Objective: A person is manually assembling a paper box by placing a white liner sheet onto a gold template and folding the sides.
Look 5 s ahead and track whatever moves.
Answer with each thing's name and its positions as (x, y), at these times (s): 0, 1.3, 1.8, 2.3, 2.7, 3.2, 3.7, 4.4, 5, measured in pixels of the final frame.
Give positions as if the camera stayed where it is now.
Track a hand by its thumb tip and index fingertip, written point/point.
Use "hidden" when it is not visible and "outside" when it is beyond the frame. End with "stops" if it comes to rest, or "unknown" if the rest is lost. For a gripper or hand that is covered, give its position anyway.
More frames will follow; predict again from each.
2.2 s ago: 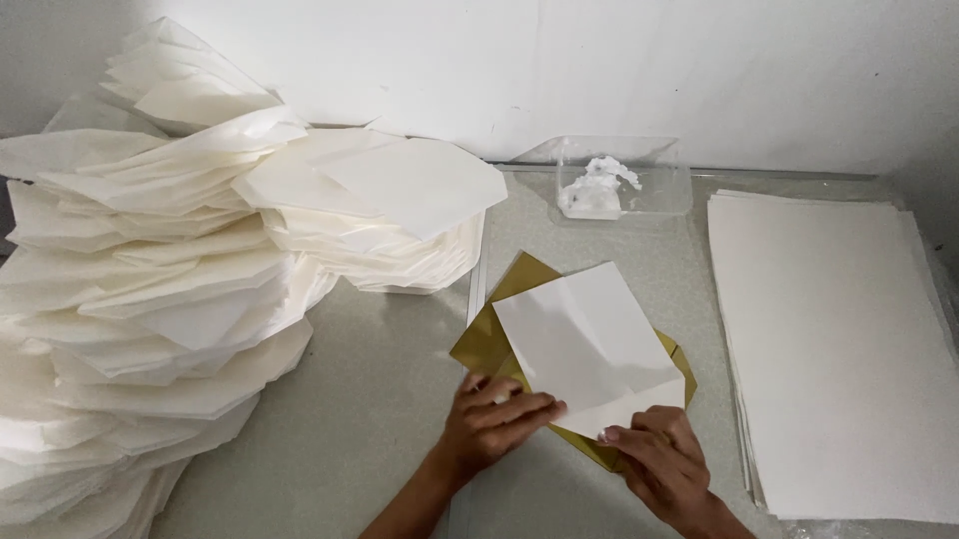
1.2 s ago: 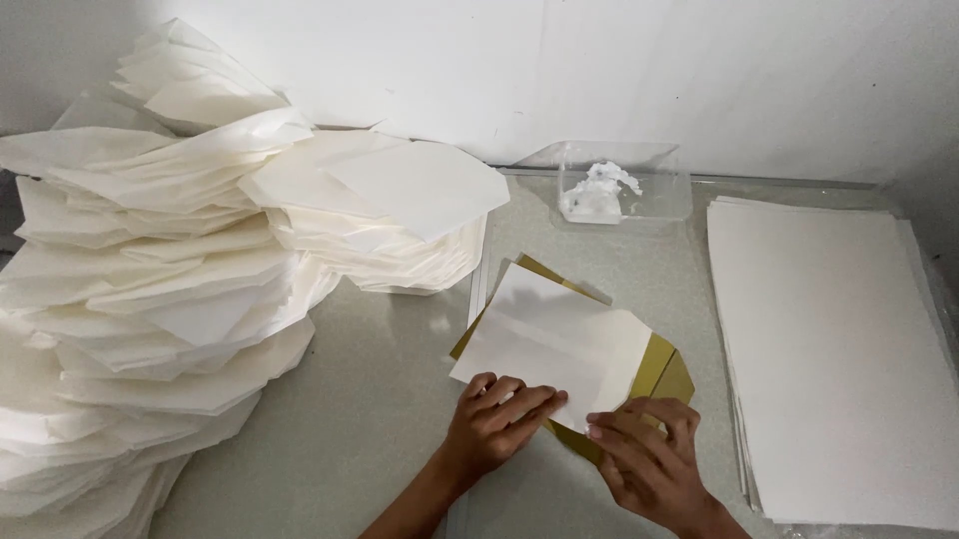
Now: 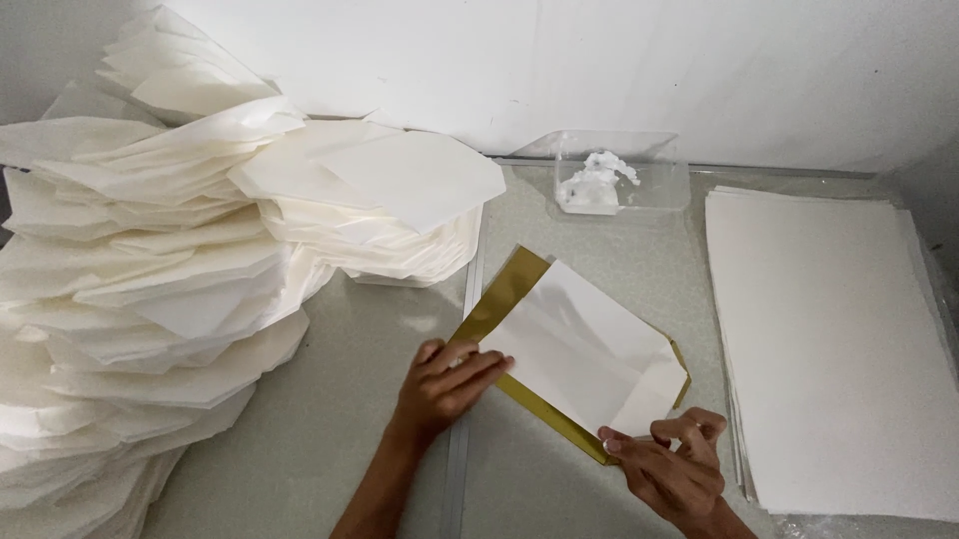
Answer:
folded white paper liner: (581, 353) (559, 341) (541, 353) (552, 341) (554, 343) (542, 363) (514, 362) (553, 344) (538, 283)
left hand: (494, 356)/(509, 357) (492, 346)/(500, 343) (585, 439)/(594, 439) (574, 427)/(581, 424) (574, 426)/(575, 429) (540, 441)/(543, 441) (463, 412)/(487, 421) (565, 423)/(577, 430) (508, 374)/(494, 347)
right hand: (610, 429)/(616, 444) (638, 393)/(630, 379) (585, 432)/(584, 405) (589, 425)/(613, 417) (588, 428)/(608, 422) (596, 417)/(617, 395) (632, 387)/(634, 381) (587, 423)/(587, 406) (569, 444)/(589, 426)

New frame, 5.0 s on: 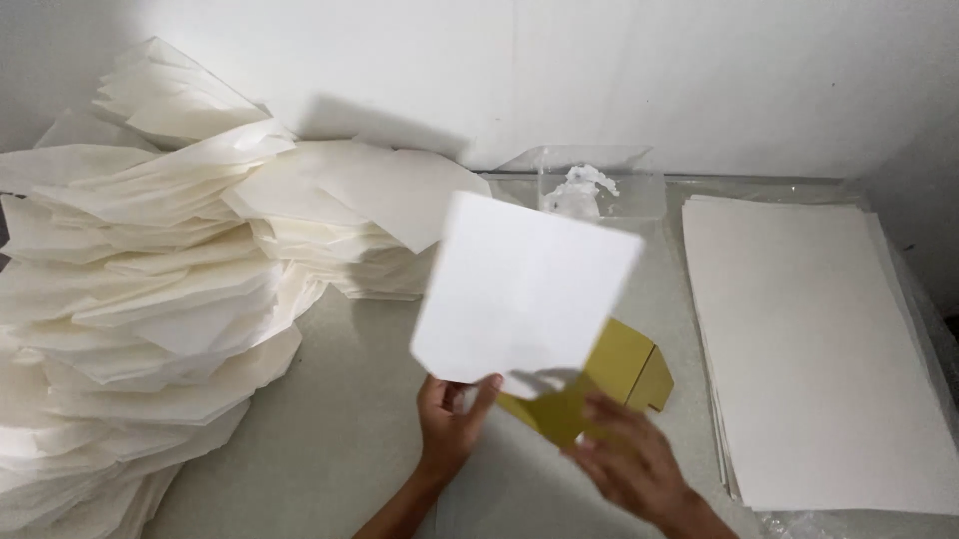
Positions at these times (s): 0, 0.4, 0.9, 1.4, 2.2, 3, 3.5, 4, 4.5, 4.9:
folded white paper liner: (524, 293) (574, 352) (591, 332) (374, 218) (366, 182) stops
gold cardboard template: (611, 368) (611, 368) (552, 382) (535, 374) (535, 377) (550, 395) (516, 392) (503, 393) (537, 380) (532, 367)
thin white paper sheet: (809, 352) (809, 352) (809, 352) (809, 352) (809, 352) (807, 337) (677, 305) (635, 400) (611, 407) (626, 409)
left hand: (497, 383)/(483, 357) (534, 408)/(525, 407) (561, 420)/(558, 403) (562, 424)/(562, 398) (577, 468)/(569, 392) (520, 402)/(524, 375) (481, 429)/(500, 400) (468, 416)/(491, 396) (510, 381)/(497, 327) (486, 366)/(457, 308)
right hand: (559, 450)/(576, 431) (567, 441)/(551, 411) (658, 377)/(661, 345) (459, 267)/(409, 251) (607, 311)/(639, 246) (742, 334)/(775, 293) (632, 404)/(665, 320) (631, 406)/(628, 338) (615, 371)/(635, 309) (612, 372)/(628, 315)

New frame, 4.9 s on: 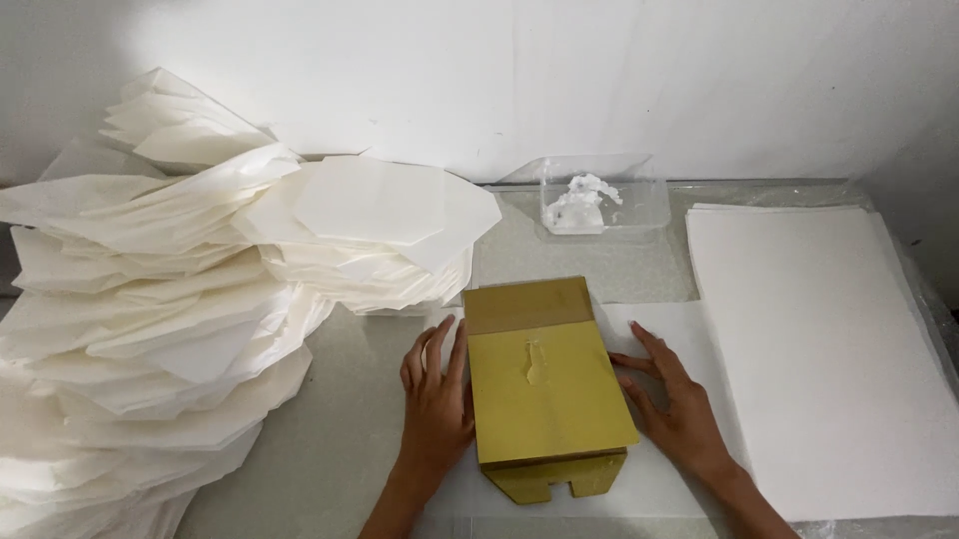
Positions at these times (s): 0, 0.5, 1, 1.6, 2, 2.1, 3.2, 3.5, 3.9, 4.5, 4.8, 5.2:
gold cardboard template: (544, 386) (549, 387) (565, 393) (580, 387) (581, 377) (576, 377) (586, 383) (611, 416) (596, 418) (591, 426) (583, 424) (575, 414)
thin white paper sheet: (641, 427) (636, 444) (640, 460) (645, 460) (643, 442) (641, 443) (647, 473) (664, 465) (664, 460) (668, 488) (643, 460) (608, 450)
left hand: (497, 382)/(465, 325) (472, 378)/(468, 334) (464, 382)/(458, 341) (478, 376)/(481, 335) (477, 373)/(480, 335) (480, 372)/(483, 341) (495, 375)/(485, 334) (494, 379)/(485, 335) (501, 395)/(491, 337) (511, 418)/(492, 337) stops
right hand: (623, 384)/(637, 325) (610, 398)/(610, 341) (595, 415)/(608, 345) (609, 406)/(619, 342) (615, 400)/(625, 338) (613, 397)/(633, 330) (619, 387)/(637, 327) (657, 369)/(676, 319) (659, 378)/(690, 315) (638, 393)/(672, 316) (651, 388)/(615, 335) (583, 408)/(596, 344)

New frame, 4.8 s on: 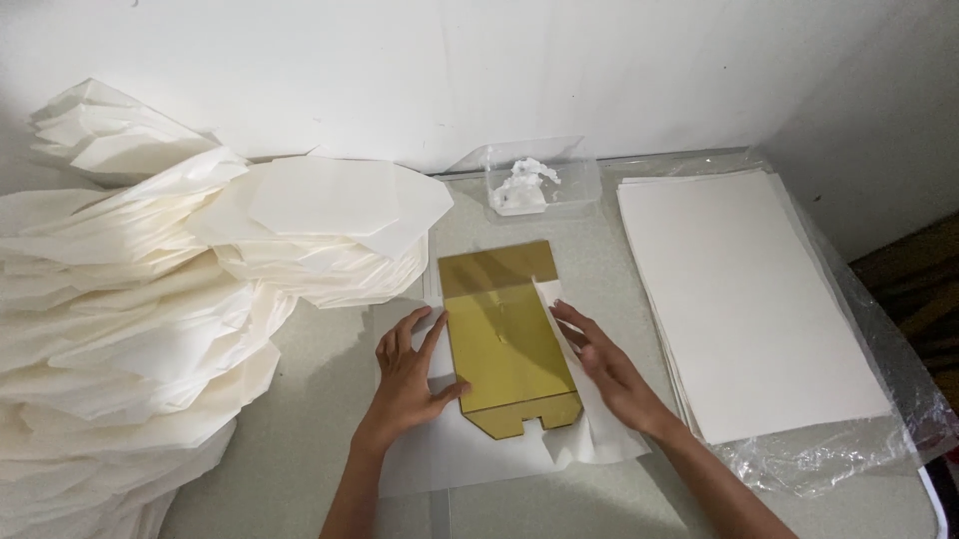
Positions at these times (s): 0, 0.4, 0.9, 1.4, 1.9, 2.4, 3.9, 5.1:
thin white paper sheet: (577, 389) (551, 387) (543, 400) (548, 382) (548, 384) (548, 388) (549, 387) (543, 352)
left hand: (475, 385)/(447, 315) (474, 383)/(449, 313) (476, 382)/(449, 313) (468, 351)/(449, 308) (471, 353)/(451, 310) (537, 309)/(552, 283) (540, 310)/(537, 279) (578, 437)/(598, 432)
right hand: (587, 336)/(558, 298) (536, 367)/(544, 309) (524, 373)/(527, 316) (557, 360)/(546, 310) (554, 358)/(540, 313) (549, 358)/(583, 281) (568, 307)/(575, 253) (556, 292)/(558, 241)

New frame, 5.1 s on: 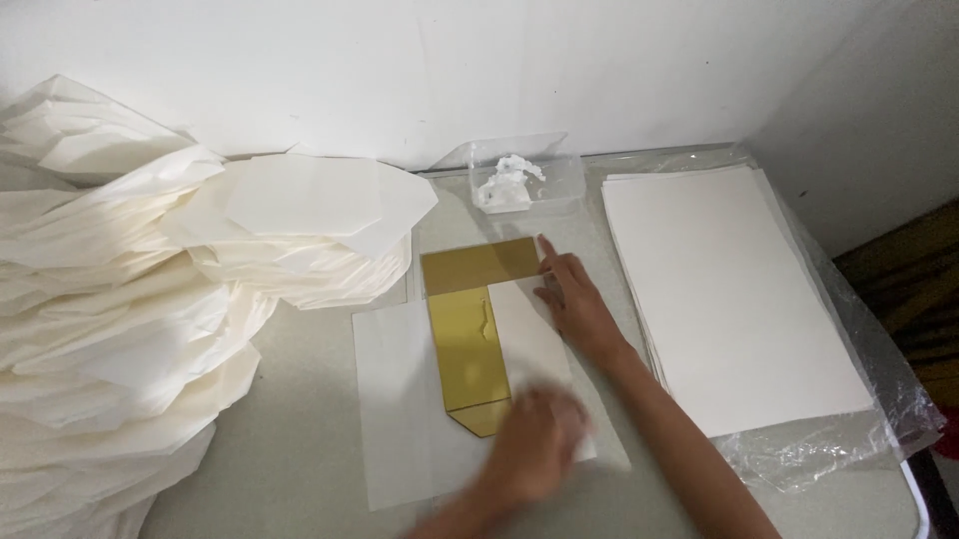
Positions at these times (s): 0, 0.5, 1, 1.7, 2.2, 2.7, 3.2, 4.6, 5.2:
gold cardboard template: (477, 332) (453, 311) (447, 308) (472, 288) stops
thin white paper sheet: (527, 352) (530, 376) (525, 378) (529, 384) (543, 383) stops
left hand: (564, 437)/(584, 431) (531, 278)/(519, 266) (528, 279)/(520, 268) (519, 333)/(496, 284) (518, 369)/(507, 326) (518, 360)/(504, 318) (514, 362)/(498, 325) stops
right hand: (540, 291)/(542, 240) (533, 291)/(567, 225) (546, 390)/(554, 301) (568, 453)/(546, 356) (498, 230)/(496, 200) (490, 212)/(488, 184) (513, 323)/(502, 306) (521, 314)/(504, 286) (531, 308)/(515, 297)

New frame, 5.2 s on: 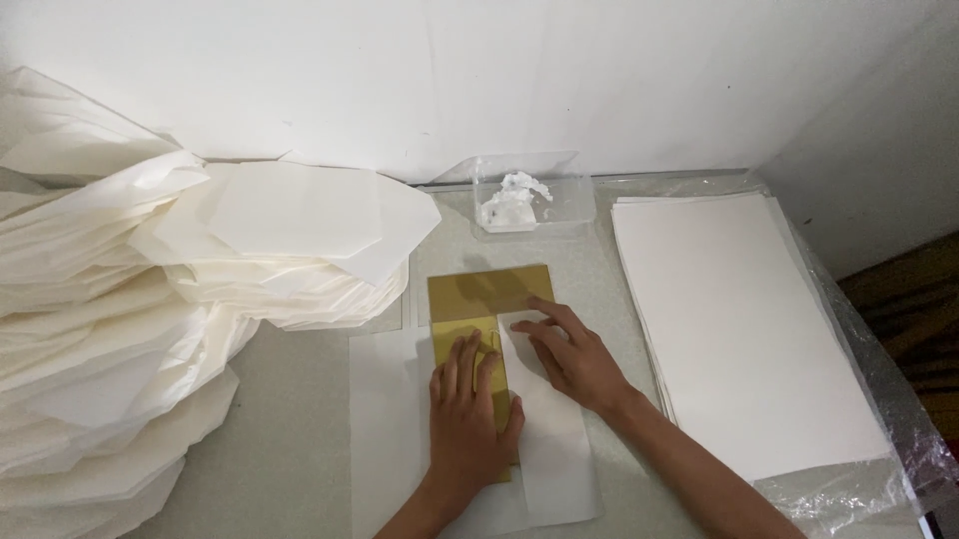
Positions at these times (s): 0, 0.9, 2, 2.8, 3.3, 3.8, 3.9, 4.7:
right hand: (535, 339)/(519, 327) (538, 344)/(515, 308) (546, 357)/(509, 354) (530, 367)/(506, 379) (528, 362)/(507, 374) (528, 364)/(508, 377) (533, 365)/(514, 382) (517, 263)/(505, 234)

